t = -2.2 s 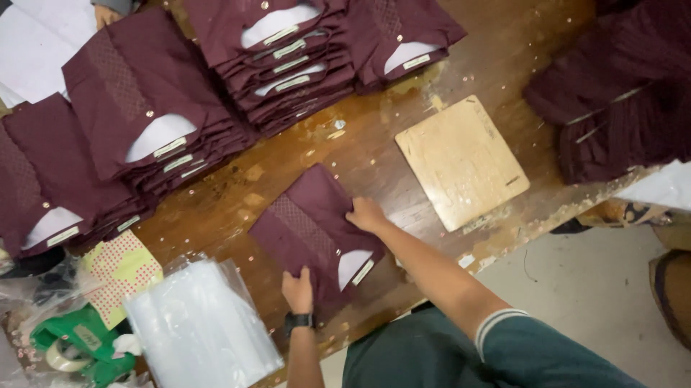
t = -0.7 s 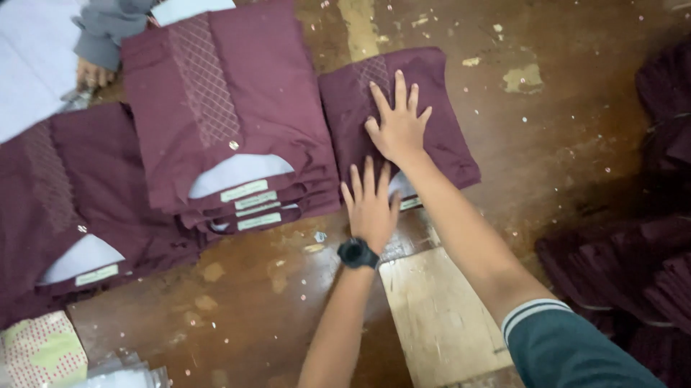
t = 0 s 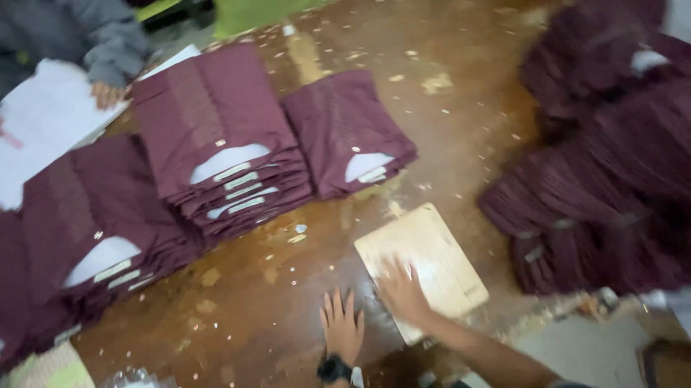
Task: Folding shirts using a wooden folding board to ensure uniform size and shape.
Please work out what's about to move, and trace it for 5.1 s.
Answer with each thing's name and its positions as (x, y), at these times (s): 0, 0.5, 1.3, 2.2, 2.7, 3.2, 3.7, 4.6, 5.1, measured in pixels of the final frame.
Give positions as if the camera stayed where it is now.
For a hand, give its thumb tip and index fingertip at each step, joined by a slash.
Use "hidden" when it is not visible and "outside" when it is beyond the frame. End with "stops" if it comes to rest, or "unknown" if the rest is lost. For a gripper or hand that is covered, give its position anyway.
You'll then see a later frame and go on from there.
left hand: (362, 313)/(351, 292) outside/(373, 383) outside outside outside outside outside outside outside
right hand: (383, 288)/(376, 269) outside outside outside outside outside outside outside (536, 378)/(537, 380)

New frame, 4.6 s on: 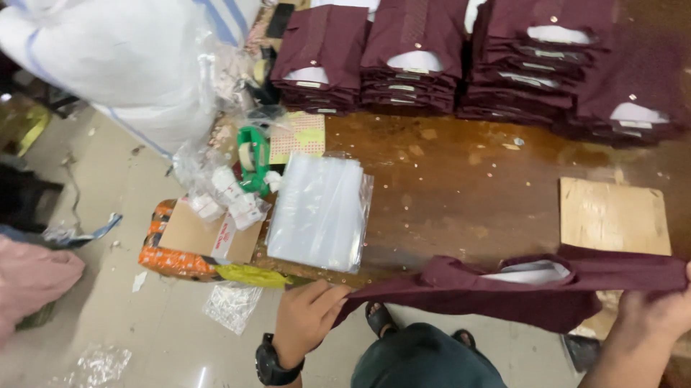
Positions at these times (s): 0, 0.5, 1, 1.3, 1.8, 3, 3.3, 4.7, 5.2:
maroon short-sleeved shirt: (507, 289) (545, 291) (615, 212) (515, 195) (507, 211) (528, 202) (522, 222) (533, 217) (535, 226)
wooden folding board: (613, 221) (613, 221) (613, 221) (613, 221) (613, 221) hidden hidden hidden outside
left hand: (343, 295)/(348, 290) (418, 284)/(422, 287) (450, 273)/(452, 277) (384, 266)/(380, 264) (405, 226)/(405, 215) (424, 167)/(419, 155) (403, 184)/(394, 184) (541, 243)/(540, 224) (566, 262)/(569, 241)
right hand: outside/(682, 226) outside (681, 45)/(678, 33) (459, 124)/(464, 91) (551, 236)/(566, 228) (626, 156)/(649, 145) (605, 214)/(620, 203) outside outside

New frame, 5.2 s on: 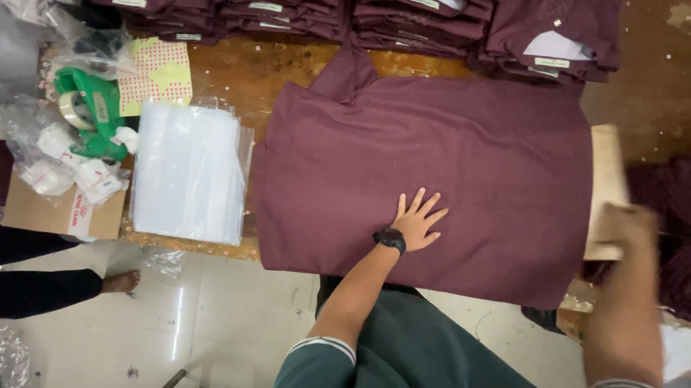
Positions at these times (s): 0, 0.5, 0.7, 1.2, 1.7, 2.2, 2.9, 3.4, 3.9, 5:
maroon short-sleeved shirt: (426, 185) (426, 185) (426, 185) (426, 185) (426, 185) (426, 185) (416, 187) (409, 210) (431, 163) (417, 157)
wooden folding board: (605, 192) (430, 187) (361, 185) (291, 184) (295, 185) (294, 177) (280, 159) stops
left hand: (438, 232)/(446, 209) (277, 223)/(272, 211) (244, 221)/(245, 209) (229, 217)/(221, 201) (231, 223)/(221, 206) (242, 228)/(224, 217) (282, 272)/(271, 257) (255, 305)/(254, 294) (298, 165)/(285, 151) (359, 196)/(363, 178)

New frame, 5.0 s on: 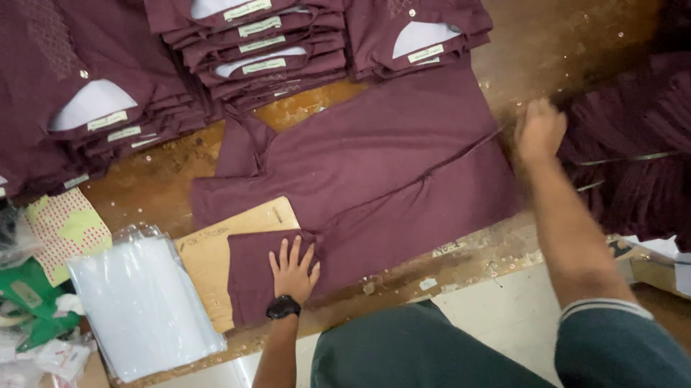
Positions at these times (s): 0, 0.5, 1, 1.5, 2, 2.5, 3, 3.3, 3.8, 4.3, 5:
left hand: (318, 264)/(313, 245) (318, 256)/(312, 243) (366, 220)/(364, 209) (345, 222)/(344, 210) (359, 224)/(362, 214) (439, 201)/(446, 183) (442, 198)/(449, 177) (440, 196)/(446, 176) (364, 209)/(366, 195) (358, 217)/(360, 202) (354, 207)/(351, 205)
right hand: (519, 115)/(526, 122) (523, 136)/(537, 122) (461, 149)/(467, 150) (483, 163)/(484, 148) (450, 188)/(451, 172) (460, 154)/(471, 153) (481, 139)/(484, 142) (553, 97)/(550, 98) (490, 124)/(505, 103) (494, 124)/(509, 107) (369, 202)/(371, 192)

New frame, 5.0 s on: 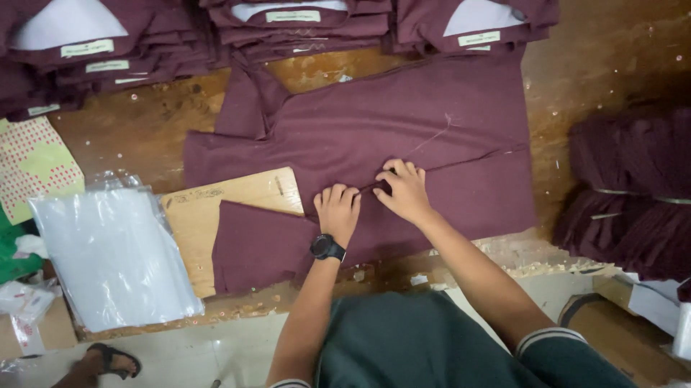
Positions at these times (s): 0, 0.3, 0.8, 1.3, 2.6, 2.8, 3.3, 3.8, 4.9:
left hand: (359, 195)/(356, 192) (357, 195)/(355, 193) (358, 195)/(356, 193) (358, 194)/(356, 187) (330, 185)/(326, 174) (246, 150)/(235, 134) (218, 134)/(219, 135) (234, 142)/(229, 122) (209, 120)/(198, 121)
right hand: (376, 193)/(379, 182) (368, 190)/(370, 188) (521, 100)/(515, 103) (442, 134)/(442, 123) (511, 92)/(527, 90) (465, 91)/(465, 78) (463, 85)/(464, 72) (474, 84)/(476, 74) (473, 71)/(474, 63)

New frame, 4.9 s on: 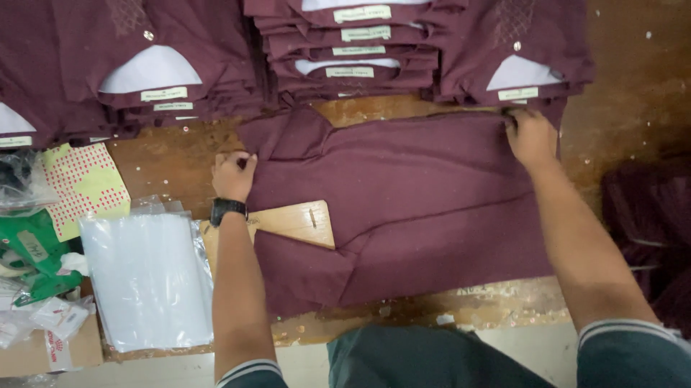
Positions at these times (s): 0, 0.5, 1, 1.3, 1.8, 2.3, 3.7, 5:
maroon short-sleeved shirt: (399, 205) (402, 241) (401, 255) (399, 258) (395, 267) (390, 269) (377, 234) (354, 273)
left hand: (254, 157)/(243, 156) (219, 246)/(207, 236) (245, 302)/(236, 289) (248, 298)/(239, 287) (241, 313)/(241, 293) (275, 284)/(271, 270) (540, 300)/(553, 282) (407, 300)/(392, 294)
right hand: (509, 123)/(510, 115) (541, 197)/(541, 188) (544, 263)/(546, 255) (422, 260)/(424, 246) (354, 292)/(346, 271) (348, 277)/(346, 264) (545, 179)/(551, 176) (482, 263)/(452, 261)

